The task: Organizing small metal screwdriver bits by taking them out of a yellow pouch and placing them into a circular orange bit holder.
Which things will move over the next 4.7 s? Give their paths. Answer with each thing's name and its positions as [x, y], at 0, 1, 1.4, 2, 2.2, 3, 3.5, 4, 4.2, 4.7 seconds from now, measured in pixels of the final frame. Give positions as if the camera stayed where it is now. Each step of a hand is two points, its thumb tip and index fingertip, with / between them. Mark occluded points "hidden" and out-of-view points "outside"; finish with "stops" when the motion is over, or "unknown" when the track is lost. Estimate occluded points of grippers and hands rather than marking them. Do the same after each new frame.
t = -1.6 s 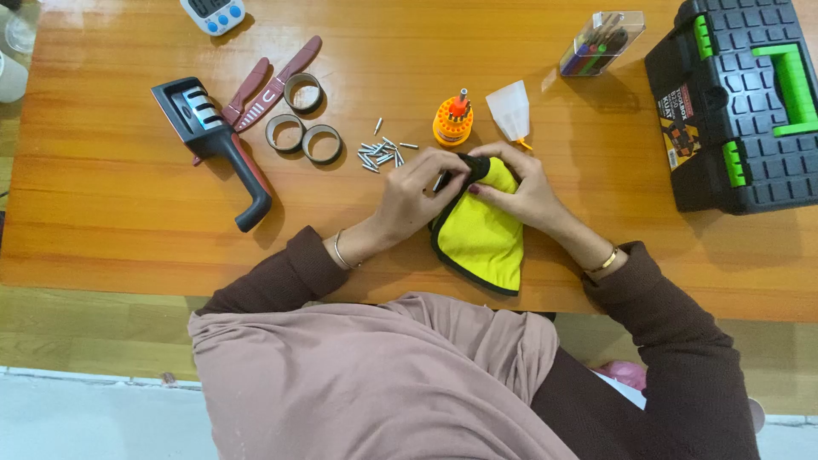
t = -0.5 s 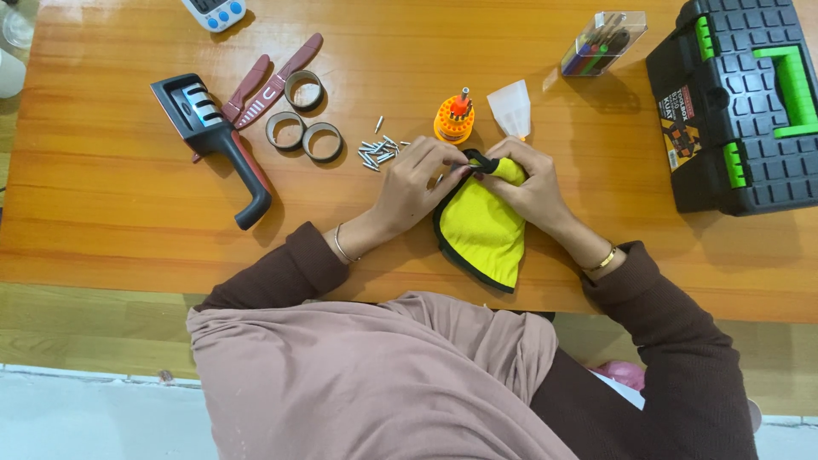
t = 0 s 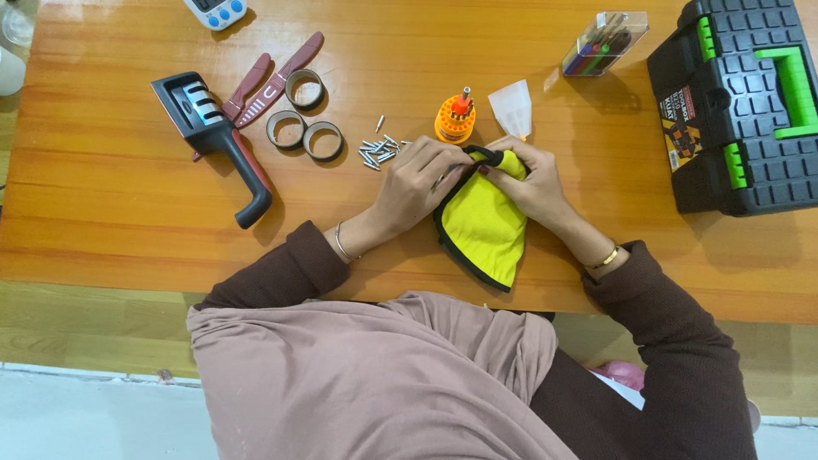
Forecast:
small metal screwdriver bit: [476, 164] [472, 160] [472, 161] [469, 159] [452, 133] [445, 107] [446, 107] [448, 107] [449, 110] hidden
left hand: [464, 168]/[466, 160] [462, 165]/[460, 150] [460, 163]/[461, 155] [459, 161]/[461, 146] [441, 135]/[436, 122] [440, 113]/[438, 100] [442, 113]/[440, 99] [445, 114]/[444, 100] [436, 114]/[445, 104] [412, 134]/[415, 122]

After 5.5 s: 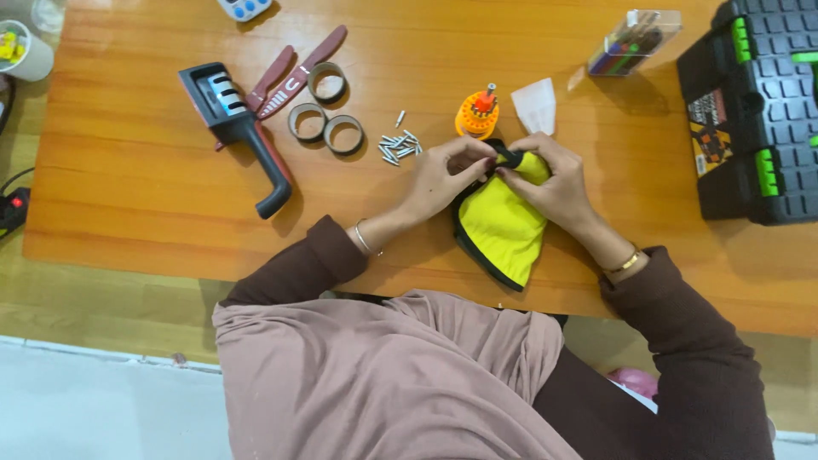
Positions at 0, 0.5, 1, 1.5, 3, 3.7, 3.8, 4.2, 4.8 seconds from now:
small metal screwdriver bit: [492, 162] [493, 167] [491, 165] [487, 163] [462, 105] [475, 116] [475, 117] hidden hidden
left hand: [487, 163]/[493, 154] [484, 167]/[492, 161] [484, 165]/[490, 158] [482, 165]/[484, 150] [453, 108]/[456, 97] [473, 122]/[474, 111] [468, 123]/[474, 111] [418, 129]/[419, 122] [418, 130]/[418, 120]
right hand: [504, 171]/[513, 152] [494, 173]/[508, 151] [502, 167]/[507, 152] [497, 168]/[512, 156] [504, 154]/[506, 114] [504, 155]/[503, 118] [504, 155]/[504, 118] [504, 155]/[506, 120] [505, 157]/[525, 129]

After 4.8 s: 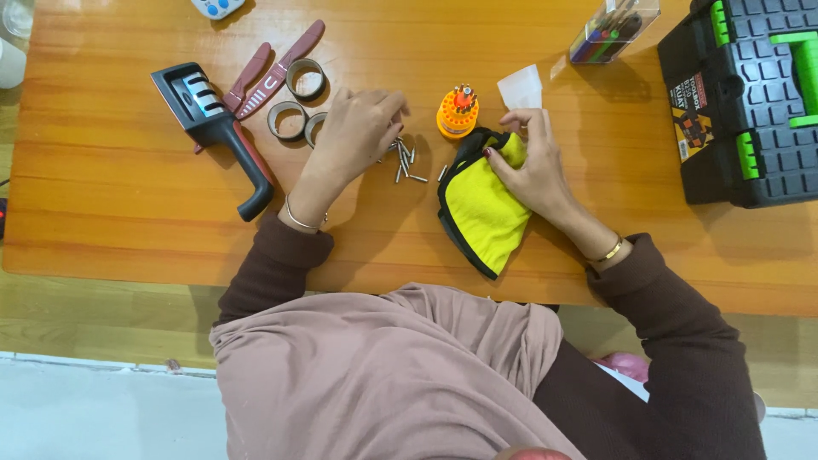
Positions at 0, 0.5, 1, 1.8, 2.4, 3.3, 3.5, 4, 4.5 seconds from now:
yellow cloth pouch with black trim: [484, 206] [484, 206] [485, 206] [475, 226] [476, 223] [476, 219] [477, 219] [484, 193] [481, 197]
translucent plastic bottle with orange nozzle: [521, 93] [552, 92] [573, 96] stops
small metal screwdriver bit: hidden hidden hidden [474, 168] [473, 158] [472, 156] [472, 157] [421, 92] [445, 94]
left hand: [400, 125]/[400, 114] [401, 137]/[398, 135] [399, 135]/[397, 133] [468, 167]/[471, 159] [465, 160]/[465, 152] [466, 159]/[463, 151] [466, 160]/[464, 152] [414, 95]/[405, 92] [440, 94]/[439, 87]
right hand: [489, 149]/[508, 120] [489, 153]/[502, 128] [493, 151]/[503, 127] [478, 179]/[474, 167] [483, 170]/[481, 158] [487, 165]/[488, 153] [490, 165]/[489, 154] [509, 136]/[518, 131] [500, 142]/[508, 134]

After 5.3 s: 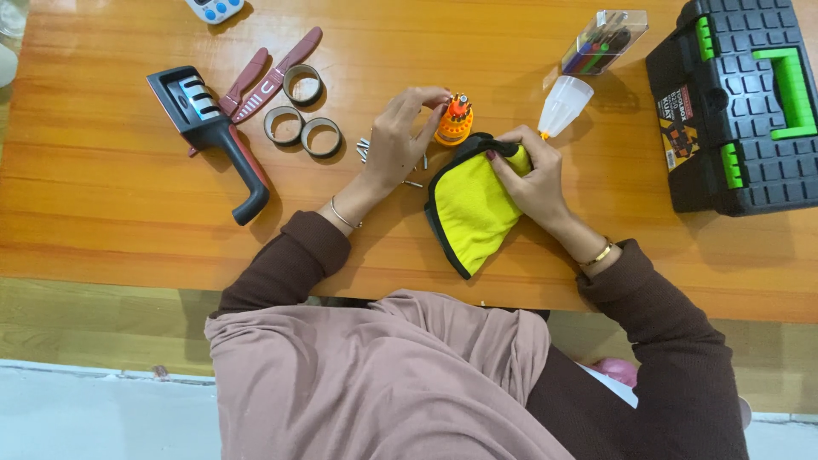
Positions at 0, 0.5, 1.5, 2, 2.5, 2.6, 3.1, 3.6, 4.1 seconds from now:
left hand: [443, 109]/[442, 95] [400, 95]/[406, 88] [460, 169]/[466, 158] [462, 175]/[461, 165] stops
right hand: [491, 152]/[498, 144] [490, 154]/[496, 147] [488, 165]/[489, 145] [472, 178]/[477, 157] [478, 171]/[479, 156] [477, 171]/[482, 158] [477, 170]/[479, 155] [477, 170]/[481, 156] [481, 168]/[487, 159]

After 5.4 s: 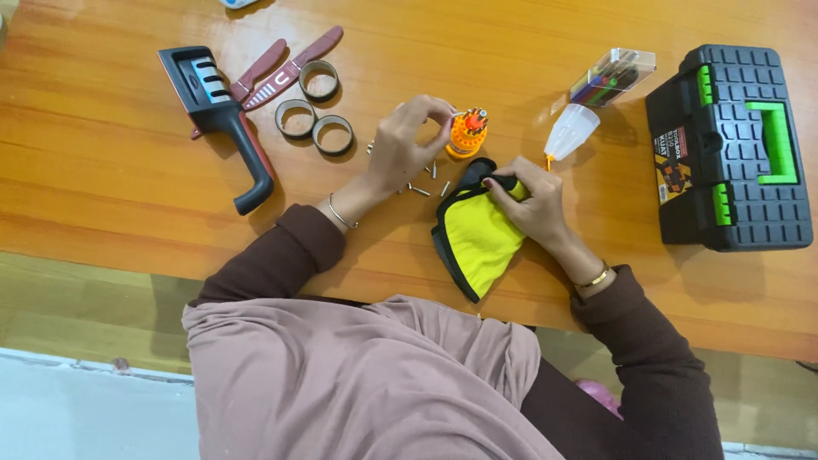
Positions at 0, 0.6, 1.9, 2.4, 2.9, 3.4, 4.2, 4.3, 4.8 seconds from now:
small metal screwdriver bit: hidden hidden hidden [476, 175] [483, 184] [487, 176] [483, 181] [483, 181] [465, 132]
left hand: [450, 121]/[446, 112] [452, 127]/[453, 120] [437, 171]/[435, 161] [469, 177]/[468, 153] [477, 192]/[481, 161] [477, 181]/[479, 158] [475, 180]/[475, 159] [475, 180]/[475, 161] [454, 143]/[469, 122]
right hand: [489, 181]/[497, 176] [487, 182]/[496, 175] [487, 185]/[499, 177] [481, 193]/[485, 170] [489, 184]/[494, 172] [494, 179]/[501, 160] stops

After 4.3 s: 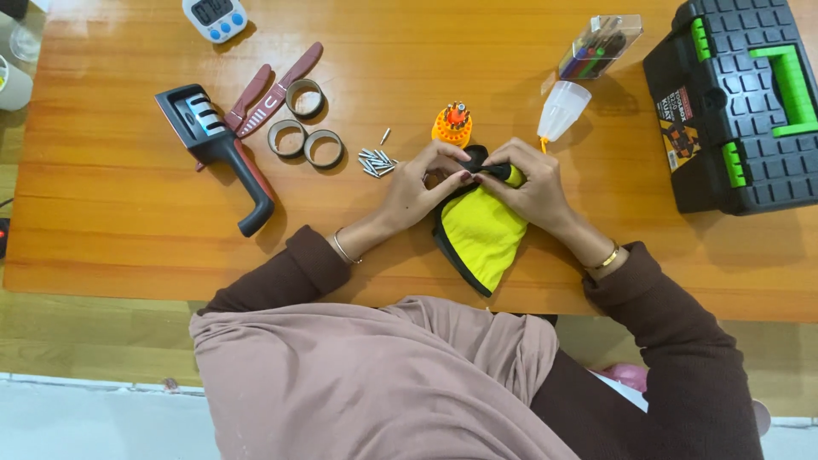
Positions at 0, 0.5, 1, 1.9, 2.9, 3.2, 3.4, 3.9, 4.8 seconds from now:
yellow cloth pouch with black trim: [481, 227] [480, 224] [480, 225] [477, 225] [479, 225] [477, 225] [478, 225] [480, 226] [483, 208]
small metal screwdriver bit: [473, 176] [444, 131] [437, 114] [447, 125] [445, 122] [444, 122] [450, 125] hidden hidden
left hand: [464, 176]/[463, 157] [436, 143]/[447, 120] [430, 120]/[432, 108] [443, 131]/[441, 118] [445, 131]/[446, 115] [443, 131]/[447, 115] [440, 133]/[448, 119] [437, 145]/[448, 119] [497, 310]/[504, 300]
right hand: [481, 176]/[489, 164] [482, 170]/[490, 158] [480, 171]/[486, 161] [479, 171]/[485, 160] [479, 171]/[485, 161] [480, 171]/[485, 160] [480, 172]/[486, 161] [480, 172]/[486, 161] [534, 170]/[488, 163]

